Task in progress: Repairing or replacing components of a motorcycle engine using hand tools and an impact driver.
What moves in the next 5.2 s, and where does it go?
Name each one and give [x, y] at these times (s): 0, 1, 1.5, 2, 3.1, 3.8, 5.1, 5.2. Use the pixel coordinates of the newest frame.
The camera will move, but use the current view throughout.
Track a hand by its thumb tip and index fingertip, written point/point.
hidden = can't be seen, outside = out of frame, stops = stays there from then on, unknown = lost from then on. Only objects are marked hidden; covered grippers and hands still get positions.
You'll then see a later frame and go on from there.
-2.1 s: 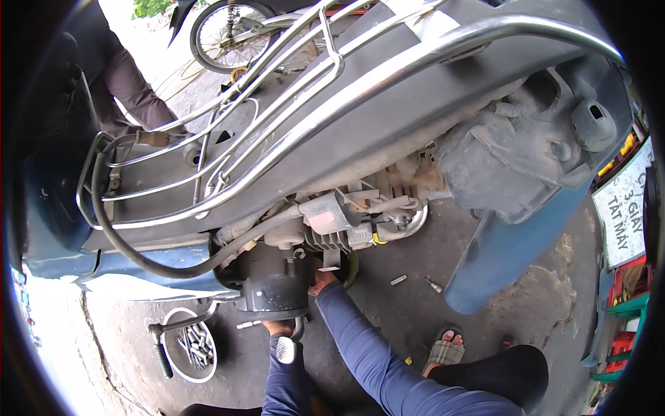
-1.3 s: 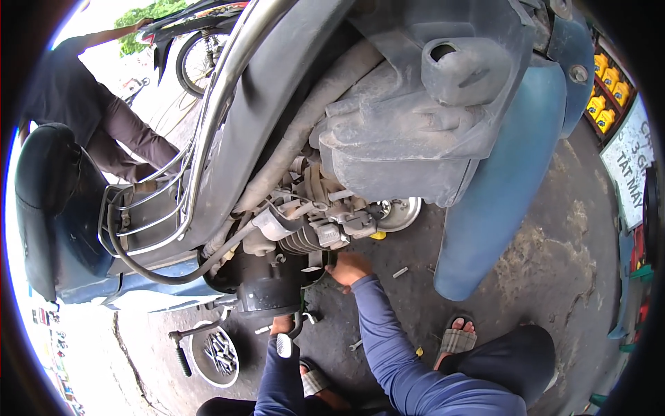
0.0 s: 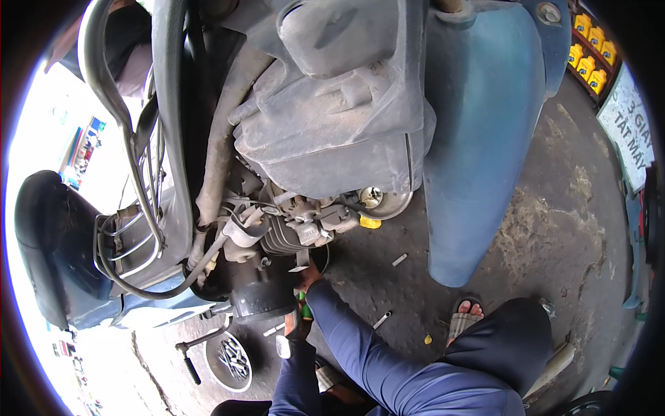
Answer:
silver combination wrench: [380, 321] [380, 321] [380, 321] [380, 321] [380, 321] [380, 321] [362, 260] [355, 248]
green-handled hand tool: [304, 307] [296, 299] [295, 299] [295, 300] [290, 295] hidden hidden hidden
left hand: [307, 304]/[305, 302] [290, 297]/[293, 292] [296, 302]/[292, 292] [298, 304]/[291, 292] [279, 297]/[287, 294] [284, 352]/[282, 346] [293, 307]/[283, 290] [301, 300]/[289, 281]
right hand: [294, 259]/[288, 262] [296, 257]/[290, 257] [295, 256]/[289, 254] [295, 259]/[288, 255] [367, 223]/[367, 228] [382, 199]/[387, 195] [370, 280]/[372, 285] [355, 268]/[357, 274]

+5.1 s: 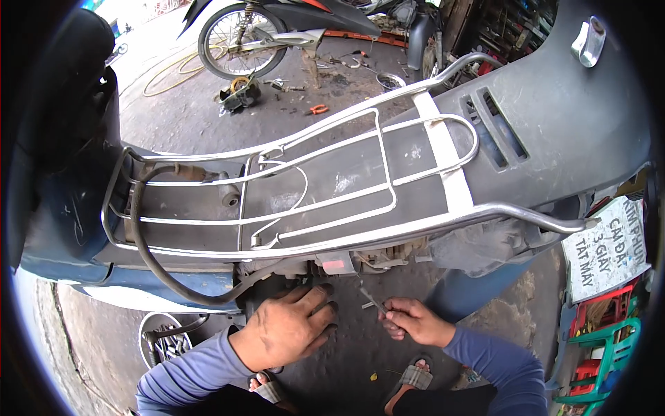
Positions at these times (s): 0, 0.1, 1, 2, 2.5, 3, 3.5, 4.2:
silver combination wrench: [373, 301] [378, 290] [368, 289] [378, 279] [363, 288] [381, 273] [370, 301] hidden
left hand: [328, 330]/[326, 314] [337, 326]/[336, 308] [357, 315]/[350, 276] [356, 310]/[351, 275] [345, 311]/[349, 273] [351, 310]/[351, 275] [350, 309]/[361, 263] [344, 307]/[348, 273]
right hand: [380, 319]/[377, 323] [377, 307]/[374, 312] [362, 282]/[357, 299] [377, 284]/[378, 297] [364, 296]/[357, 298] [388, 278]/[387, 298] [382, 278]/[367, 293] [329, 300]/[315, 293]

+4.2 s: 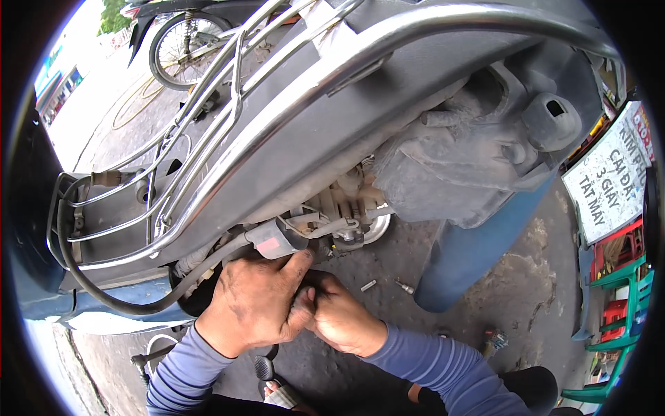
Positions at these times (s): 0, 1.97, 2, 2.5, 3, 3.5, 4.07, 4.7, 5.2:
silver combination wrench: hidden [301, 303] [301, 301] [332, 281] [364, 258] [372, 245] [377, 245] [366, 243] [350, 267]
left hand: [309, 299]/[306, 256] [310, 312]/[311, 265] [311, 312]/[312, 264] [316, 309]/[310, 257] [330, 316]/[318, 252] [332, 309]/[314, 251] [337, 306]/[321, 248] [332, 306]/[314, 253] [331, 303]/[314, 254]
right hand: [296, 292]/[280, 286] [294, 312]/[298, 305] [295, 310]/[299, 304] [287, 309]/[286, 287] [379, 269]/[368, 284] [389, 248]/[376, 264] [410, 233]/[400, 250] [389, 243]/[383, 256] [317, 297]/[311, 305]

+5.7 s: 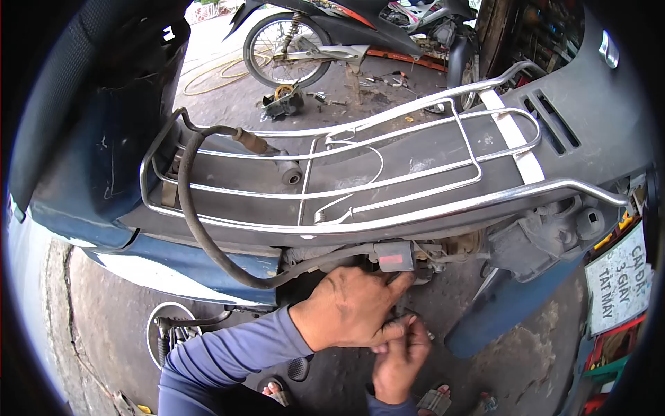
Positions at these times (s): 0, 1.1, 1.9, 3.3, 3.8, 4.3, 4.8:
silver combination wrench: [400, 312] [401, 311] [449, 275] [436, 285] [444, 277] stops
right hand: [408, 323]/[401, 325] [416, 326]/[419, 318] [476, 288]/[469, 284] [457, 292]/[451, 288] [461, 288]/[455, 287] [472, 283]/[461, 281] [471, 284]/[466, 279]

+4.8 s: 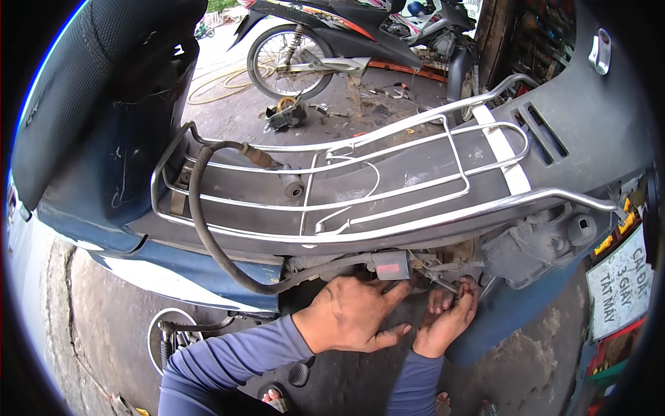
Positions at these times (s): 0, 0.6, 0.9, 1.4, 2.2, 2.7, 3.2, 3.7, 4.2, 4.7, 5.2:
silver combination wrench: [442, 282] [409, 309] [440, 282] [429, 295] [408, 326] [387, 327] [377, 318] [397, 319] [411, 316] [425, 313] [441, 295]
left hand: [400, 331]/[401, 283] [399, 336]/[404, 281] [401, 337]/[401, 284] [401, 335]/[405, 284] [393, 334]/[404, 281] [398, 327]/[393, 281] [397, 332]/[402, 274] [402, 333]/[396, 280] [417, 331]/[414, 282] outside outside
right hand: [467, 292]/[462, 287] [427, 324]/[421, 318] [464, 291]/[449, 286] [446, 298]/[433, 299] [394, 301]/[400, 296] [370, 317]/[390, 292] [380, 309]/[384, 296] [417, 308]/[413, 296] [455, 284]/[436, 278] [420, 309]/[416, 293] [454, 295]/[438, 286]

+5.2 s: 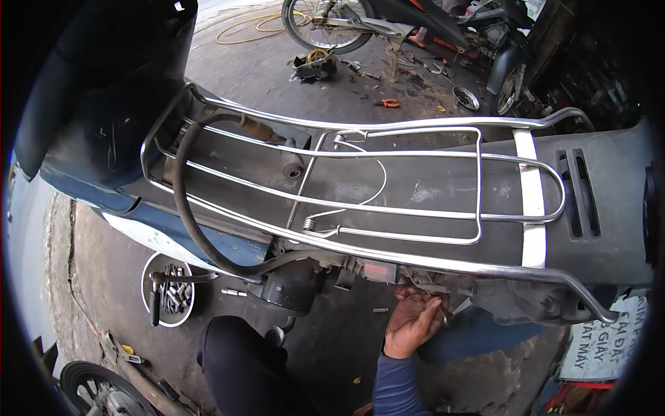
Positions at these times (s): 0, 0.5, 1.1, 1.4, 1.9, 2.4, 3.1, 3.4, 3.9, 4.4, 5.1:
silver combination wrench: [428, 296] [428, 296] [425, 289] [419, 305] [370, 319] [387, 316] [410, 297] [429, 292] [426, 293] [410, 305] [425, 290]
left hand: [229, 411]/[232, 413] [229, 402]/[231, 403] [212, 413]/[224, 390] [353, 320]/[378, 293] [350, 304]/[372, 281] [351, 297]/[397, 267] [367, 300]/[396, 279] [370, 301]/[399, 283] [371, 301]/[402, 286] [367, 306]/[392, 288] [354, 308]/[380, 276]
right hand: [441, 301]/[428, 286] [428, 305]/[416, 292] [432, 294]/[420, 283] [413, 297]/[407, 287] [382, 301]/[392, 291] [392, 303]/[394, 296] [416, 313]/[413, 303] [444, 305]/[436, 295] [438, 306]/[430, 300] [416, 308]/[416, 307] [433, 299]/[430, 298]

